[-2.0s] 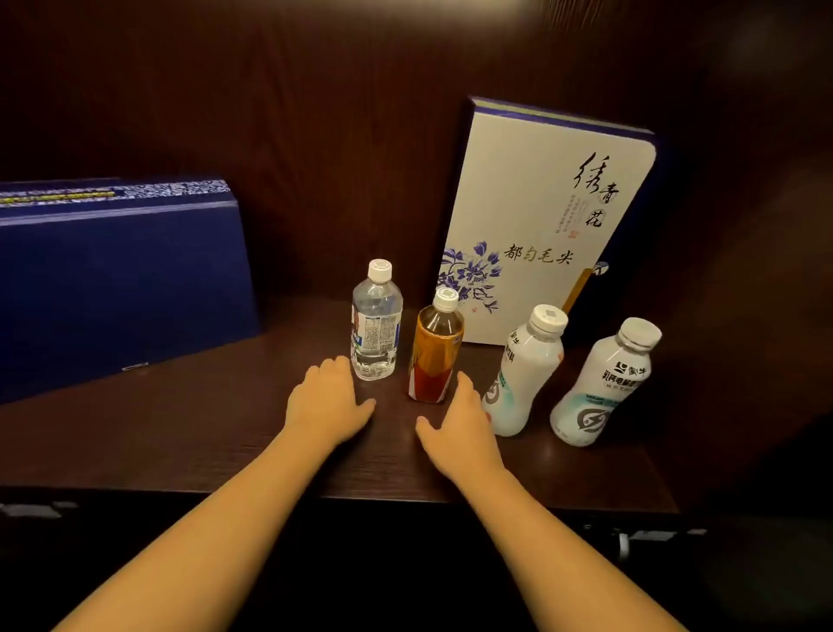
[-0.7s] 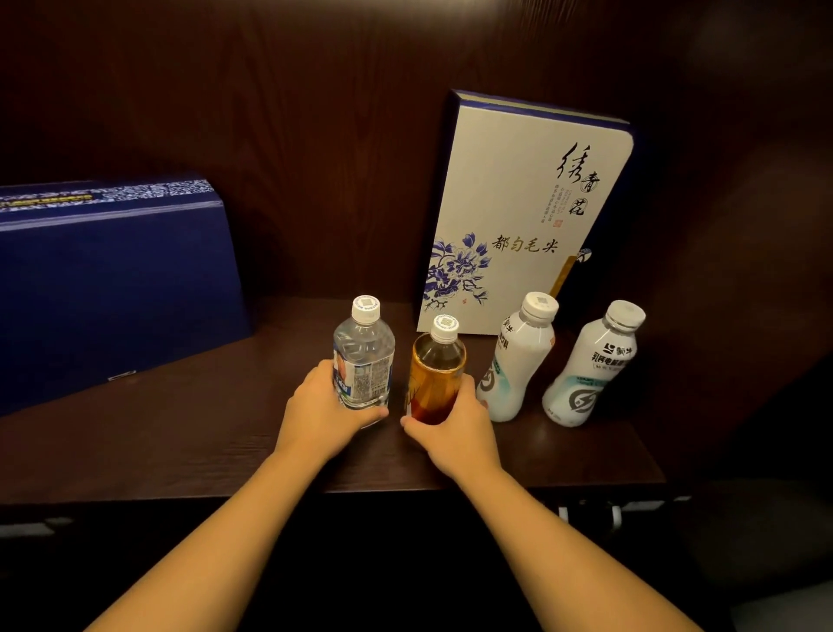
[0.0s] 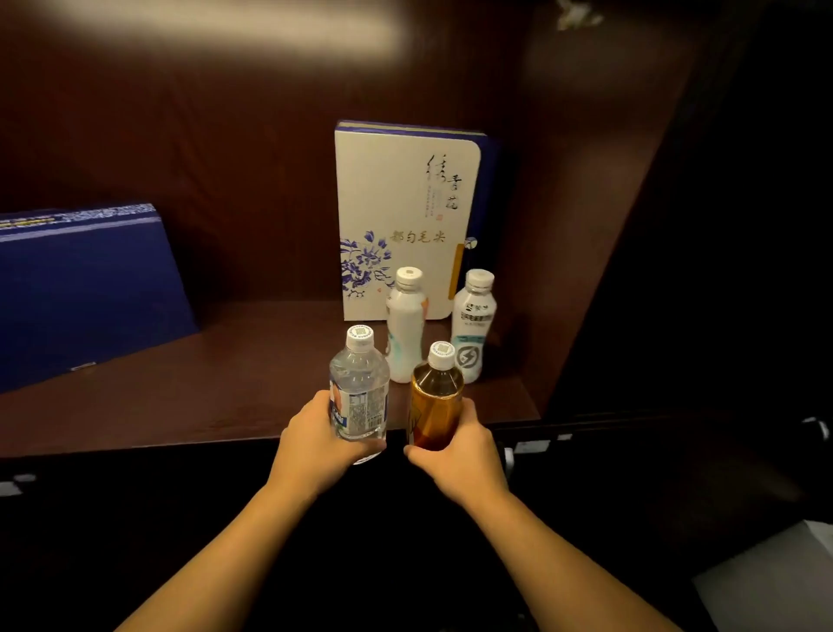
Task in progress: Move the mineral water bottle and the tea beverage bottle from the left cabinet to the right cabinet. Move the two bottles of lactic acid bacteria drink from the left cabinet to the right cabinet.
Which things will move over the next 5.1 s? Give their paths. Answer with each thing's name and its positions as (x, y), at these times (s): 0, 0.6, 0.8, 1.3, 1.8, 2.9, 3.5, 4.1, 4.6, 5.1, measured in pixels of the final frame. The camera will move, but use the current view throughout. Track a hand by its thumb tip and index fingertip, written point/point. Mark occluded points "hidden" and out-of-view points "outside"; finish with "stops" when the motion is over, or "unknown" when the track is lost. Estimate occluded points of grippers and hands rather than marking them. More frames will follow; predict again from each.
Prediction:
clear mineral water bottle: (359, 392) (630, 477) (692, 466) (679, 364) (633, 347) (618, 350) (627, 357) stops
amber tea bottle: (436, 399) (706, 488) (775, 487) (764, 390) (703, 350) (685, 347) (692, 352) stops
left hand: (388, 443)/(353, 407) (672, 555)/(606, 483) (734, 548)/(663, 475) (709, 423)/(655, 378) (652, 394)/(611, 355) (644, 394)/(596, 359) (645, 429)/(620, 423) (471, 416)/(448, 416) (419, 366)/(385, 353) (427, 350)/(394, 337)
right hand: (406, 448)/(442, 409) (666, 551)/(698, 491) (727, 543)/(759, 492) (723, 430)/(752, 395) (673, 388)/(698, 360) (672, 387)/(681, 359) (686, 410)/(688, 407) (525, 404)/(528, 399) (458, 361)/(486, 347) (454, 356)/(475, 337)

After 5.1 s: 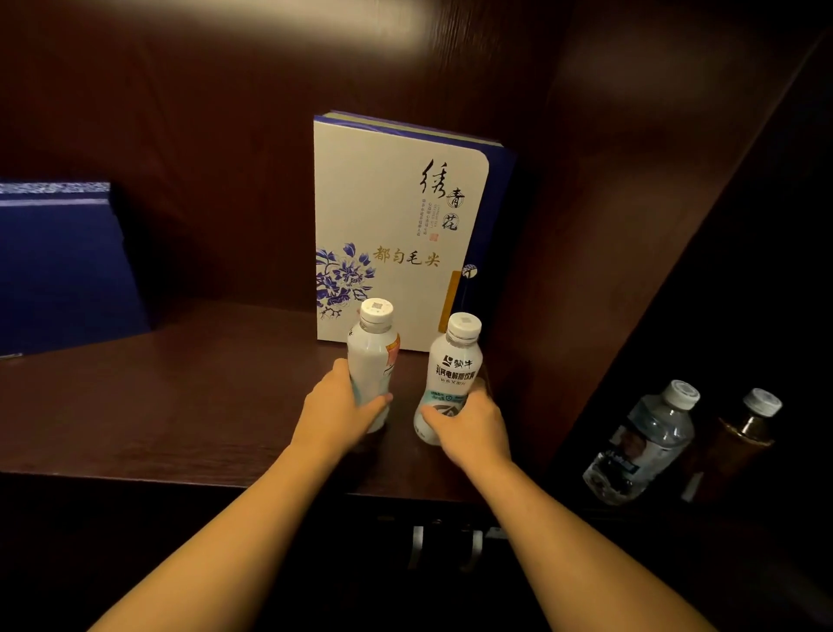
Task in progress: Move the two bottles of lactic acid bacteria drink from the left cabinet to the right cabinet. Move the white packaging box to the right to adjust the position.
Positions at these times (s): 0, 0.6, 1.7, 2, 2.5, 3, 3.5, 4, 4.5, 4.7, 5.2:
white lactic drink bottle: (372, 364) (406, 465) outside outside outside (815, 452) (798, 443) (799, 449) stops
white lactic drink bottle: (450, 378) (496, 484) outside outside outside outside outside outside outside outside hidden
left hand: (392, 397)/(357, 374) (437, 509)/(392, 472) outside outside outside/(815, 478) outside/(785, 448) outside/(774, 443) (825, 526)/(787, 509) (734, 617)/(702, 612) outside (330, 578)/(296, 564)
right hand: (424, 409)/(455, 387) (463, 529)/(488, 479) outside outside outside outside outside outside (789, 581)/(795, 582) (694, 617)/(702, 613) (441, 559)/(458, 545)

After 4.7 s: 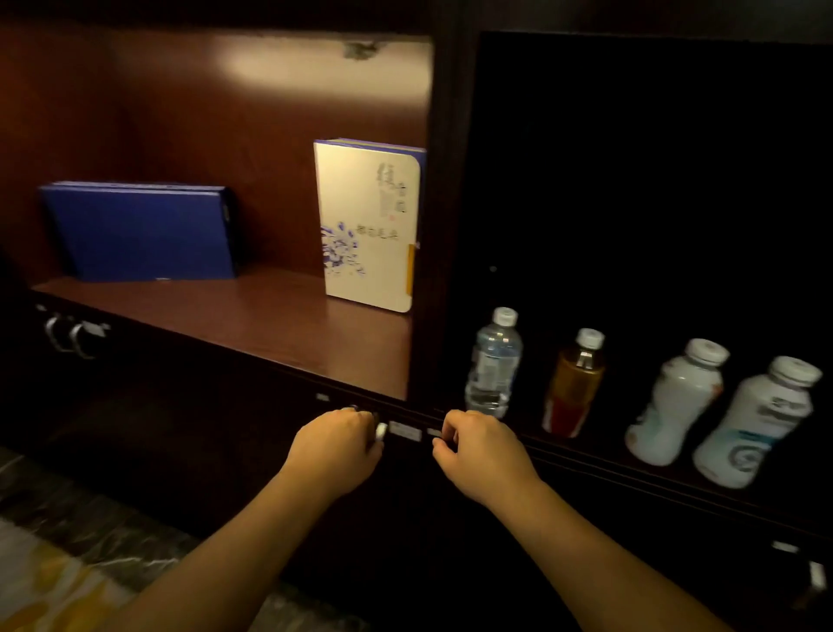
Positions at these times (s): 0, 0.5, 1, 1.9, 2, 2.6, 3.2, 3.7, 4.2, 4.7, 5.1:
left hand: (383, 440)/(372, 438) (237, 358)/(228, 354) (291, 317)/(282, 303) (349, 303)/(331, 277) (349, 304)/(331, 278) (343, 307)/(324, 283) (325, 320)/(306, 294) (304, 337)/(286, 308) (286, 350)/(267, 316) (278, 352)/(265, 319) (265, 358)/(263, 324)
right hand: (434, 434)/(446, 439) (294, 365)/(311, 367) (360, 321)/(380, 317) (391, 305)/(430, 302) (394, 305)/(429, 303) (389, 308)/(424, 311) (376, 323)/(411, 325) (360, 343)/(398, 345) (345, 356)/(389, 356) (344, 362)/(383, 359) (341, 370)/(384, 364)

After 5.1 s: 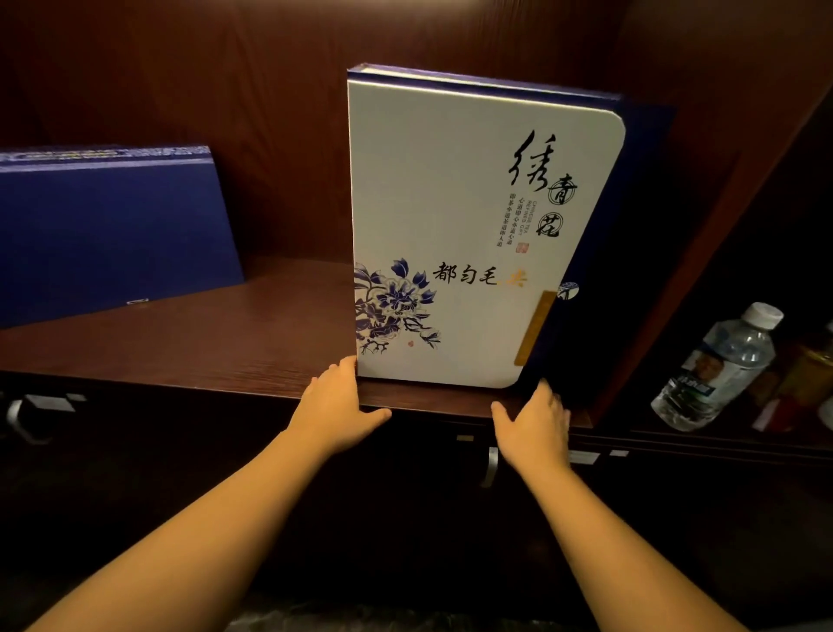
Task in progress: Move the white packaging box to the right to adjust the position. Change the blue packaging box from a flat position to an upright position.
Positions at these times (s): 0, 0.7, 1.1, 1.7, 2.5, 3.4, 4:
dark blue packaging box: (115, 235) (115, 235) (115, 235) (175, 256) (169, 260) (182, 271) (163, 287)
left hand: (393, 408)/(359, 355) (190, 379)/(182, 367) outside outside outside (152, 164)/(122, 191) (116, 211)/(142, 145)
right hand: (498, 402)/(544, 382) (293, 343)/(300, 341) (151, 236)/(161, 231) (94, 148)/(122, 128) (92, 155)/(144, 150) (2, 202)/(118, 204) (119, 146)/(150, 115)

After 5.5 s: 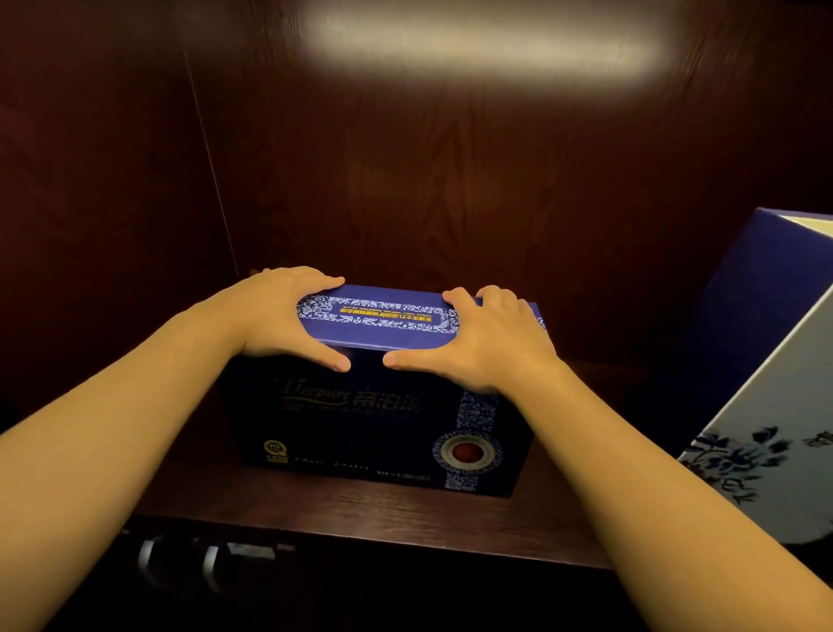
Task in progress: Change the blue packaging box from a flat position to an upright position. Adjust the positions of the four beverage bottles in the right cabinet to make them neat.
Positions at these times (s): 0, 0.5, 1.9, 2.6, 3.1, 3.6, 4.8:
dark blue packaging box: (384, 395) (366, 398) outside hidden hidden hidden hidden
left hand: (351, 366)/(345, 281) (348, 367)/(339, 283) outside outside outside outside outside
right hand: (391, 358)/(449, 294) (391, 357)/(442, 296) outside outside outside outside outside

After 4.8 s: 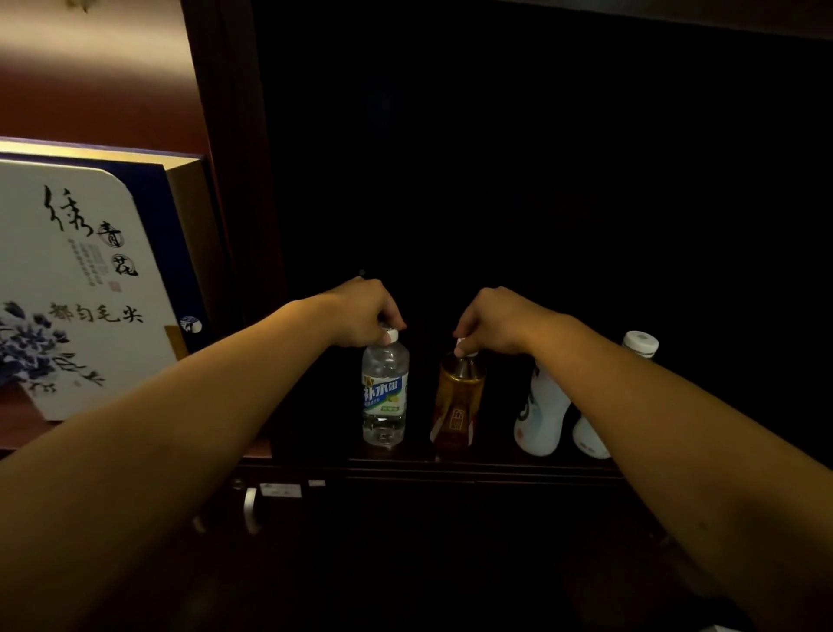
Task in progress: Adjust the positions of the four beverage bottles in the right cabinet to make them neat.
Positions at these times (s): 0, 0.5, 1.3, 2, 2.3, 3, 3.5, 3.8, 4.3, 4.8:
clear mineral water bottle: (384, 391) (388, 393) (484, 354) stops
white lactic drink bottle: (543, 404) (543, 404) (543, 404) (558, 395) stops
left hand: (391, 335)/(401, 322) (391, 337)/(401, 323) (515, 313)/(519, 292) (578, 349)/(588, 327) (573, 349)/(588, 325) (581, 348)/(564, 320) (577, 348)/(571, 321) (579, 346)/(572, 319) (583, 342)/(570, 315) (578, 340)/(569, 313)
right hand: (458, 349)/(454, 331) (458, 351)/(455, 331) (563, 322)/(552, 309) (636, 352)/(633, 337) stops

